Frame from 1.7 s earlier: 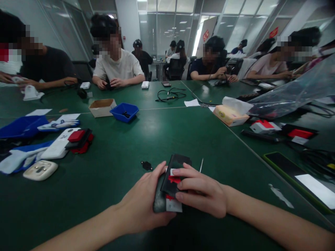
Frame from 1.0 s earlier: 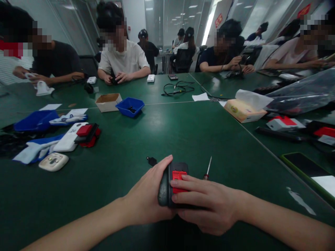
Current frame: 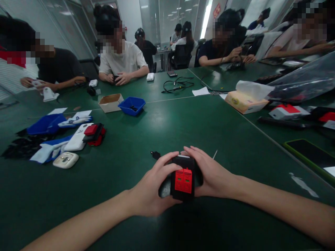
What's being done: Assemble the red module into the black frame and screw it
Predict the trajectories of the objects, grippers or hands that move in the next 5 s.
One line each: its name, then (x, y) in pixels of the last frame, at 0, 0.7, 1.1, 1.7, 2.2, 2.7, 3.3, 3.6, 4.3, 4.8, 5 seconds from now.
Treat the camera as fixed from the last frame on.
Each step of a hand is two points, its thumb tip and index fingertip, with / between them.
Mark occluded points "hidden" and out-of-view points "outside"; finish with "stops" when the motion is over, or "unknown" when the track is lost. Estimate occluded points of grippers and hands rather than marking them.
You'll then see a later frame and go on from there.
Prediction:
red and white module: (183, 182) (180, 172) (181, 174) (166, 173) (160, 168) (145, 152) (156, 154) (157, 155) (169, 166) stops
black frame: (183, 178) (181, 172) (181, 175) (160, 167) (149, 164) (152, 150) (148, 152) (148, 153) (161, 160) stops
small black bracket: (156, 155) (156, 155) (156, 155) (156, 155) (156, 155) (156, 155) (170, 168) (174, 158) (171, 164) stops
left hand: (179, 206)/(182, 169) (176, 190)/(171, 167) (175, 189)/(173, 162) (174, 183)/(166, 147) (166, 177)/(161, 153) (149, 146)/(149, 143) (162, 158)/(157, 148) (165, 162)/(158, 147) (174, 167)/(173, 155) (174, 171)/(172, 154) (174, 171)/(173, 155)
right hand: (188, 192)/(184, 149) (190, 186)/(181, 149) (189, 189)/(183, 154) (174, 192)/(174, 159) (180, 197)/(170, 174) (169, 179)/(158, 165) (174, 170)/(177, 172) (181, 161)/(178, 161) (184, 168)/(171, 164) (182, 170)/(172, 168) (182, 170)/(173, 169)

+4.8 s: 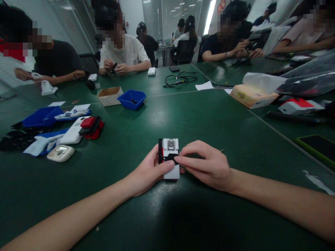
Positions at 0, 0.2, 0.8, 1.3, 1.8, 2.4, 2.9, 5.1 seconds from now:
small black bracket: (172, 158) (173, 159) (174, 161) (173, 163) (175, 166) (172, 160) (174, 160) (178, 167)
left hand: (176, 164)/(173, 147) (176, 164)/(175, 148) (176, 165)/(175, 149) (176, 167)/(176, 149) (179, 167)/(176, 151) (175, 160)/(174, 148) (176, 160)/(174, 149) (181, 170)/(173, 148)
right hand: (185, 164)/(173, 161) (185, 163)/(175, 162) (186, 165)/(179, 166) (186, 169)/(180, 169) (187, 171)/(182, 172) (182, 163)/(177, 159) (183, 167)/(179, 155) unknown

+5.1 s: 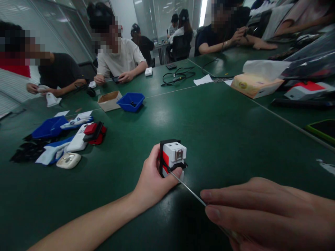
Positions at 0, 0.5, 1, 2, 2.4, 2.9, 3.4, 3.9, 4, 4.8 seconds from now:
small black bracket: (177, 166) (176, 165) (177, 163) (178, 165) (178, 166) (180, 169) (179, 167) (178, 165) (177, 165) (170, 157)
screwdriver: hidden (207, 198) (206, 201) (203, 202) (203, 202) (207, 204) (200, 197) (210, 199) (208, 201) (219, 181)
left hand: (182, 168)/(173, 147) (179, 166)/(172, 146) (180, 166)/(172, 148) (182, 166)/(173, 146) (183, 169)/(175, 146) (184, 172)/(176, 150) (184, 170)/(175, 147) (182, 167)/(174, 147) (181, 165)/(173, 147) (177, 158)/(169, 146)

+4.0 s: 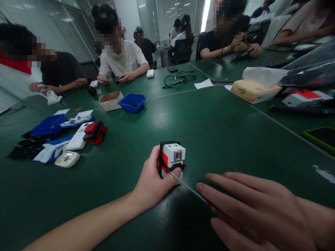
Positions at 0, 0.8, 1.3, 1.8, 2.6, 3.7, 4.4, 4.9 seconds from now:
small black bracket: (177, 167) (170, 159) stops
screwdriver: (207, 203) (218, 183) (219, 184) (220, 185) (216, 182) stops
left hand: (180, 168)/(173, 149) (177, 160)/(169, 148) stops
right hand: (216, 214)/(202, 205) (234, 197)/(226, 204) (236, 202)/(227, 208) (243, 199)/(226, 203) (224, 209)/(216, 195) (223, 196)/(213, 201) (221, 202)/(215, 204) (220, 199)/(214, 194)

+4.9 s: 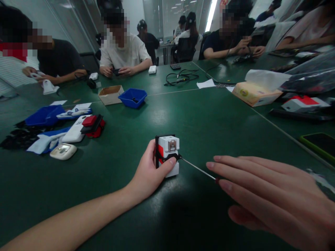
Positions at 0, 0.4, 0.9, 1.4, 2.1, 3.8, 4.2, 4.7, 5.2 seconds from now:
red and white module: (169, 155) (170, 154) (170, 156) (170, 155) (169, 155) (107, 103) (107, 103) (103, 104) (103, 104)
black frame: (157, 152) (158, 152) (158, 152) (158, 152) (157, 152) hidden (111, 105) (108, 105) (108, 105)
screwdriver: (216, 180) (219, 177) (218, 181) (219, 180) (218, 179) (187, 163) stops
black frame: (93, 125) (93, 125) (93, 125) (93, 125) (93, 125) hidden hidden (98, 118) (89, 108)
left hand: (176, 158)/(169, 143) (177, 158)/(169, 143) (177, 158)/(169, 143) (176, 158)/(169, 142) (177, 158)/(169, 142) (113, 110)/(99, 102) (116, 104)/(100, 96) (107, 122)/(94, 118) (98, 112)/(86, 105)
right hand: (221, 196)/(214, 191) (237, 196)/(223, 185) (229, 197)/(217, 192) (225, 194)/(219, 200) (226, 191)/(216, 194) (189, 164)/(189, 165) stops

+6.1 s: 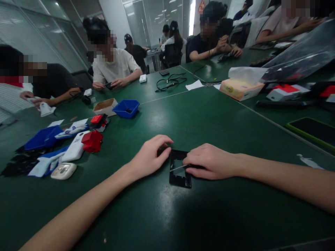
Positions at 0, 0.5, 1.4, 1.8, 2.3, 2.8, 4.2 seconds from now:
screwdriver: (187, 165) (190, 161) (192, 154) (195, 164) (192, 162) (192, 161) (192, 147)
red module: (92, 142) (92, 142) (112, 163) (159, 169) (168, 169) (167, 165) (167, 165)
small black bracket: hidden hidden hidden (96, 143) (96, 143) hidden (153, 166)
left hand: (169, 148)/(173, 145) (98, 147)/(99, 127) (113, 178)/(121, 139) (165, 185)/(172, 152) (177, 185)/(179, 151) (122, 139)/(123, 131) (155, 172)/(149, 160)
right hand: (187, 171)/(186, 170) (189, 170)/(185, 166) (187, 160)/(187, 161) (191, 172)/(189, 172) (192, 164)/(189, 167) (192, 166)/(187, 166) (196, 148)/(192, 152)

